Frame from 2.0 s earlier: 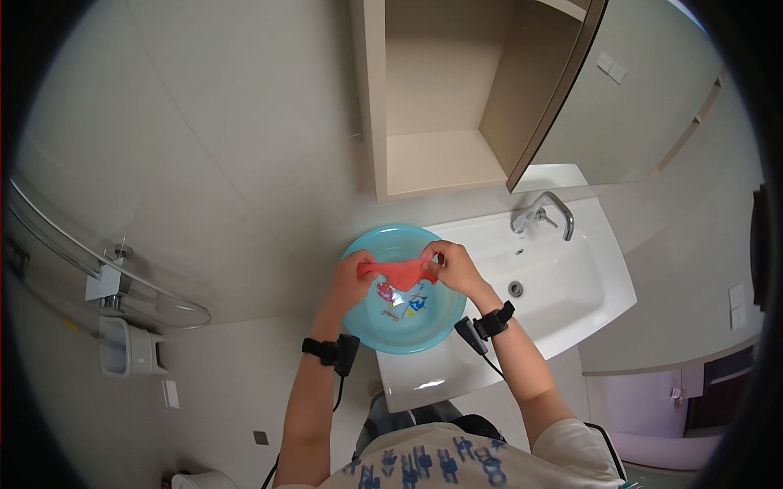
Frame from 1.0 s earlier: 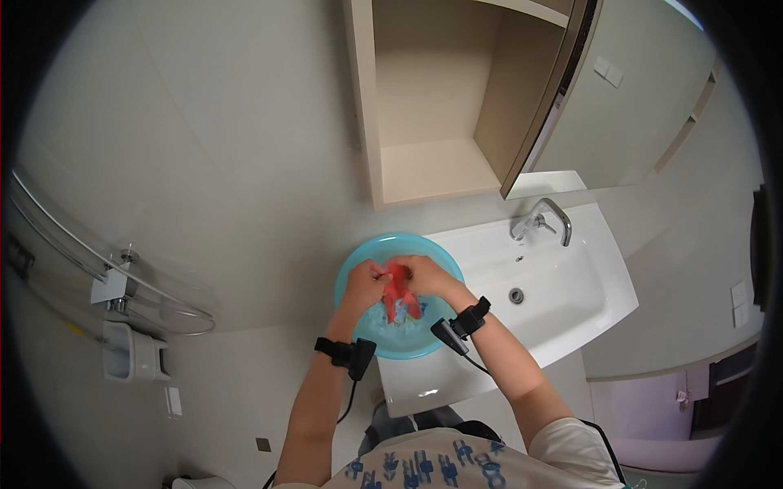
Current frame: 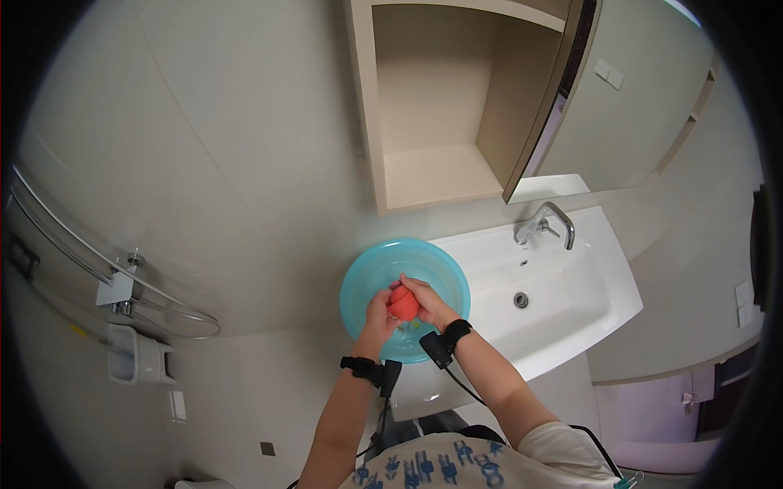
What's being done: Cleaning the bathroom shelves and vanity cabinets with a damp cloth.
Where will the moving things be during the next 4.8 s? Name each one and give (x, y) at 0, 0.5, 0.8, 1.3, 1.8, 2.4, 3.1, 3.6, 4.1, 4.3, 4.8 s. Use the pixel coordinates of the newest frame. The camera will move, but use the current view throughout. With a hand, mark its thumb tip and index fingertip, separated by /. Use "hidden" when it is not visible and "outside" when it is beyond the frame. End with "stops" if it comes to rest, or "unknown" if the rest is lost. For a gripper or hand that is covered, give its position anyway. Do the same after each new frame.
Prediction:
coral red cloth: (404, 302) (404, 309) (403, 302) (398, 295) (406, 298) (401, 298) (416, 316) (483, 380) (548, 414) (572, 404) (580, 407)
left hand: (389, 287)/(396, 287) (420, 312)/(415, 304) (417, 313)/(408, 306) (410, 310)/(406, 304) (404, 299)/(400, 294) (396, 301)/(391, 300) (392, 318)/(390, 315) (446, 386)/(449, 383) (490, 390)/(489, 382) (496, 404)/(493, 396) (489, 402)/(491, 377)
right hand: (403, 275)/(393, 284) (392, 266)/(402, 289) (392, 262)/(400, 283) (390, 264)/(396, 284) (401, 255)/(402, 276) (396, 259)/(400, 278) (427, 319)/(421, 305) (513, 366)/(499, 354) (533, 414)/(530, 397) (572, 404)/(565, 394) (591, 400)/(578, 396)

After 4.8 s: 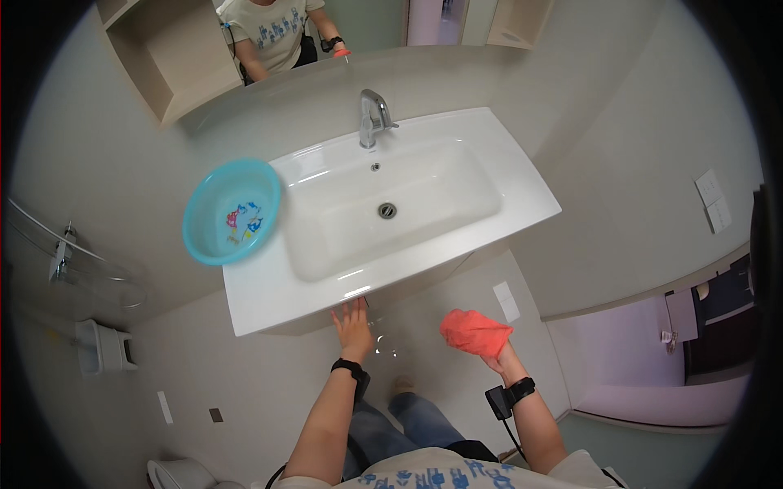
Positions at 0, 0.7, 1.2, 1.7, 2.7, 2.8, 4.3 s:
coral red cloth: (476, 333) (411, 330) (386, 313) (402, 338) hidden hidden (342, 306)
beige vanity door: hidden (305, 347) (291, 375) (293, 373) (296, 367) (288, 375) (271, 369)
beige vanity door: hidden (424, 278) (431, 276) (436, 290) (495, 299) (481, 302) (495, 284)
left hand: (364, 329)/(359, 298) (367, 374)/(361, 377) (293, 414)/(268, 404) (289, 411)/(265, 403) (286, 407)/(277, 409) (285, 408)/(276, 411) (267, 406)/(266, 420)
right hand: (488, 322)/(472, 318) (412, 319)/(406, 320) (376, 289)/(388, 298) (395, 315)/(401, 316) (538, 332)/(542, 329) (534, 332)/(538, 329) (343, 307)/(338, 298)

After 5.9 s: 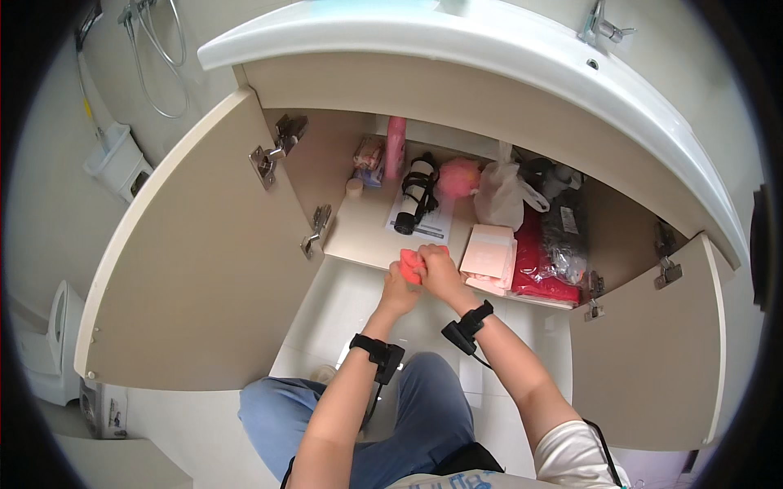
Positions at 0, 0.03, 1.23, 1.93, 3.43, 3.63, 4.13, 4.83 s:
coral red cloth: (411, 267) (413, 264) (417, 272) (415, 262) hidden hidden hidden (328, 129)
left hand: (421, 284)/(403, 261) (422, 282)/(403, 259) (414, 280)/(396, 274) (352, 264)/(344, 263) (340, 262)/(337, 253) (342, 264)/(342, 256) (343, 259)/(342, 252) (337, 262)/(336, 252)
right hand: (416, 265)/(421, 258) (416, 266)/(422, 259) (440, 270)/(430, 262) (406, 251)/(395, 231) (362, 128)/(368, 123) (369, 119)/(376, 116) (370, 118)/(379, 112) (303, 114)/(307, 110)

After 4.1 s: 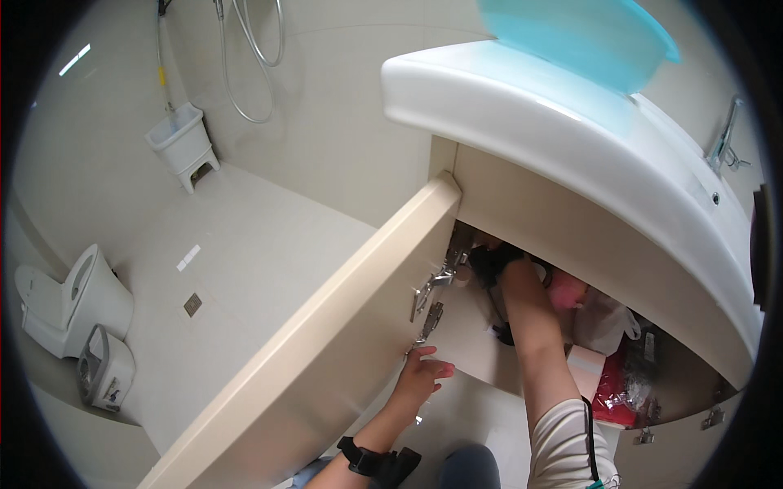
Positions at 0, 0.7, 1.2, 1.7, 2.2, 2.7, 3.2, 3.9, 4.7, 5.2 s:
coral red cloth: hidden (473, 224) hidden hidden hidden (479, 238) (464, 269) (449, 274) (458, 256) (455, 256)
right hand: (485, 193)/(493, 187) (451, 198)/(448, 186) (462, 180)/(462, 177) (470, 185)/(485, 164) (509, 175)/(520, 167) (467, 213)/(471, 200) (448, 264)/(440, 259) (422, 299)/(422, 278) (466, 235)/(472, 208) (465, 225)/(465, 208)

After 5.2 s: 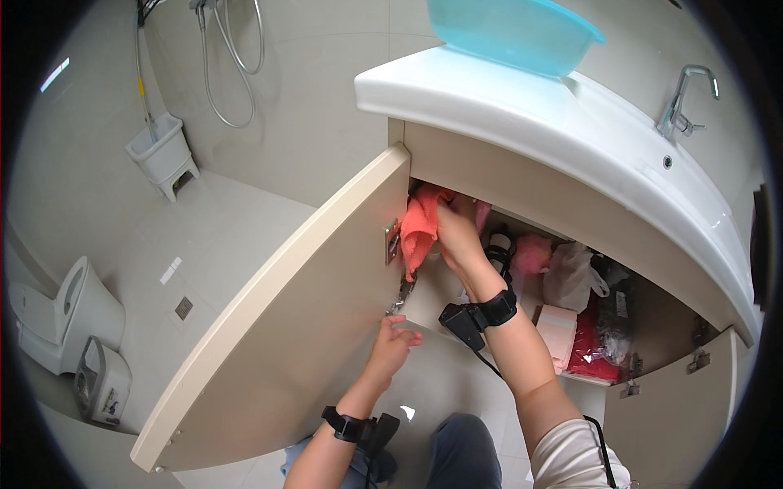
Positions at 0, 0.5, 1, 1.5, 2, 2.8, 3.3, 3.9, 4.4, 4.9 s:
coral red cloth: (421, 224) (420, 223) (419, 205) (424, 220) (438, 210) (403, 298) (413, 291) (413, 291) (411, 292) (423, 293)
right hand: (426, 196)/(427, 184) (425, 195)/(433, 178) (408, 181)/(407, 172) (423, 212)/(417, 189) (428, 196)/(421, 185) (395, 322)/(388, 324) (399, 307)/(393, 297) (413, 292)/(411, 275) (409, 288)/(407, 277) (426, 288)/(421, 271)

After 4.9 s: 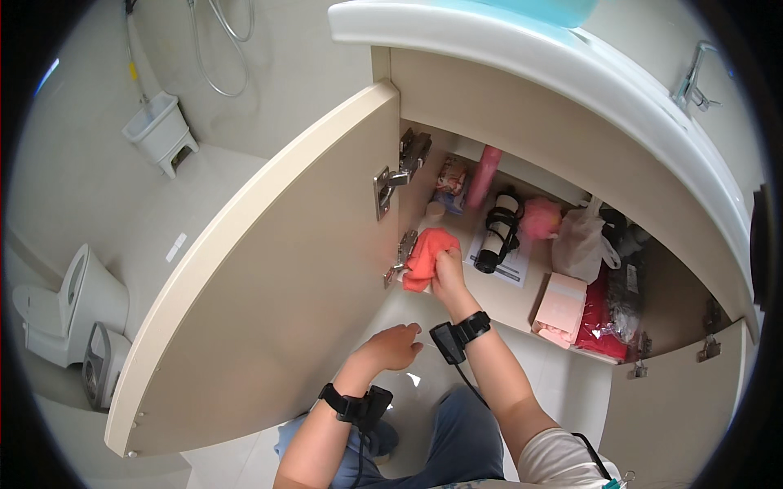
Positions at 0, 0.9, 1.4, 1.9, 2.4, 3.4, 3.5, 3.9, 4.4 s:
coral red cloth: (426, 257) (429, 256) (425, 255) (440, 261) (440, 256) (457, 282) (459, 286) (511, 333) (666, 328)
left hand: (419, 345)/(415, 332) (418, 348)/(414, 335) (417, 349)/(415, 334) (415, 347)/(413, 333) (417, 346)/(415, 332) (430, 342)/(428, 297) (430, 342)/(429, 296) (428, 343)/(432, 296) (433, 342)/(440, 296)
right hand: (429, 251)/(424, 234) (412, 277)/(416, 273) (406, 273)/(415, 273) (419, 278)/(429, 276) (424, 263)/(436, 261) (442, 302)/(453, 289) (445, 309)/(456, 294) (530, 335)/(510, 320) (651, 323)/(669, 320)

